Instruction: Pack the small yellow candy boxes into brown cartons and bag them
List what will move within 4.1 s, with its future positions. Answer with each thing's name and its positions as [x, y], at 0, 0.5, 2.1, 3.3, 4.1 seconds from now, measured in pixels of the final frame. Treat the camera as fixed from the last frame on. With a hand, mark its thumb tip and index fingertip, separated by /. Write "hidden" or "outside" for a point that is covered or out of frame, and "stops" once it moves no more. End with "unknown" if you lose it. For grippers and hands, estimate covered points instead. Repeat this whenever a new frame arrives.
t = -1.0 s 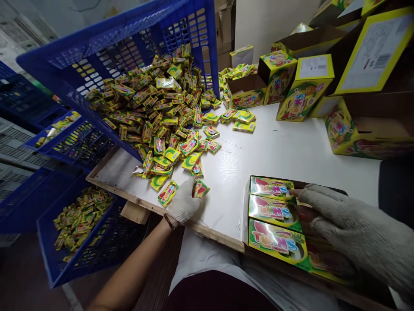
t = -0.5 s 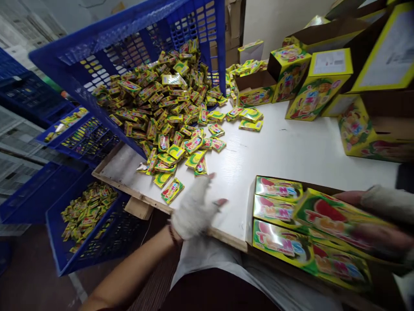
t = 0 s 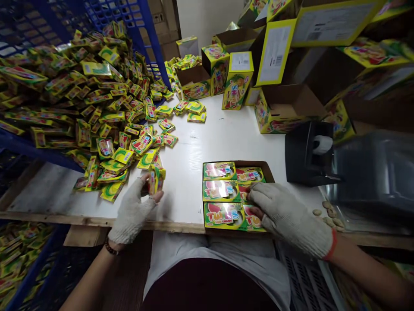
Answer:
small yellow candy box: [254, 218] [268, 218] [268, 218] [268, 218] hidden
small yellow candy box: [155, 180] [256, 185] [256, 192] stops
small yellow candy box: [155, 162] [155, 162] [264, 155] [250, 171] [252, 169]
left hand: [161, 190]/[152, 174] [241, 197]/[250, 173] [250, 162]/[247, 163] [187, 157]/[178, 139] [180, 163]/[172, 151]
right hand: [248, 203]/[252, 206] [277, 181]/[261, 171] [266, 159]/[251, 153] [255, 163]/[245, 162] unknown

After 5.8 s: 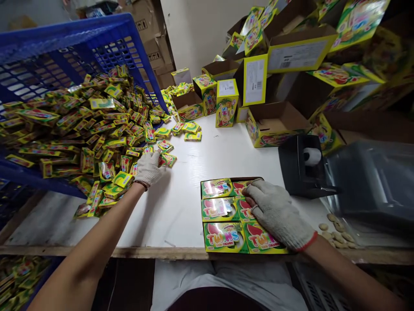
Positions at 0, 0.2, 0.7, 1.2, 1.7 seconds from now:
small yellow candy box: [153, 157] [199, 173] [237, 185] [247, 186] [243, 187]
left hand: [166, 165]/[162, 152] [195, 160]/[187, 154] [235, 170]/[227, 168] [216, 176]/[217, 173] [223, 189]/[223, 184]
right hand: [250, 196]/[245, 195] [245, 191]/[243, 176] [246, 180]/[238, 175] [246, 172]/[247, 179] [242, 181]/[237, 183]

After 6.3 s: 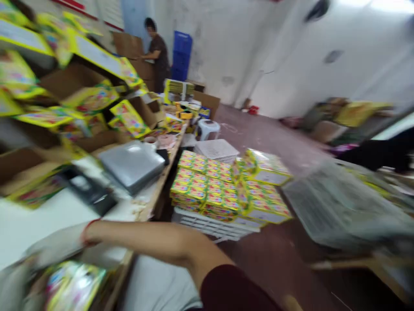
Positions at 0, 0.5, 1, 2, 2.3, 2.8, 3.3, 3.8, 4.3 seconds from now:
strip of clear tape: hidden hidden hidden [103, 201] [113, 210] [62, 257] [72, 260] hidden hidden
strip of clear tape: hidden hidden hidden hidden hidden hidden hidden [99, 194] [102, 204]

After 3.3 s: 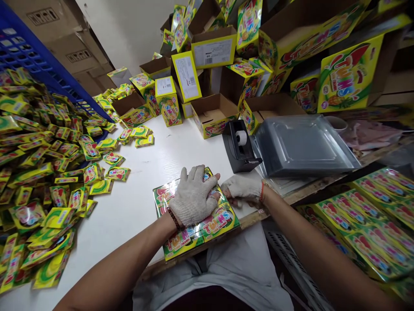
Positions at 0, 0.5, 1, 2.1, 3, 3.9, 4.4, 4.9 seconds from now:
yellow display carton with brown interior: [195, 213] [194, 208] [196, 180] [196, 179] [191, 173] [194, 170] stops
clear plastic cover: [195, 213] [194, 206] [195, 178] [195, 178] [190, 170] [192, 167] stops
strip of clear tape: hidden [260, 156] [256, 167] [200, 209] hidden hidden hidden hidden
strip of clear tape: hidden hidden hidden hidden hidden hidden [254, 172] [227, 183]
left hand: [217, 193]/[219, 174] [186, 248]/[203, 234] [198, 210]/[205, 200] [194, 214]/[202, 205] [167, 185]/[172, 177] [185, 200]/[188, 197] [184, 199]/[188, 196] [182, 201]/[187, 201]
right hand: [218, 197]/[228, 199] [262, 160]/[261, 164] [255, 164]/[256, 169] [197, 211]/[206, 222] [210, 175]/[211, 168] unknown

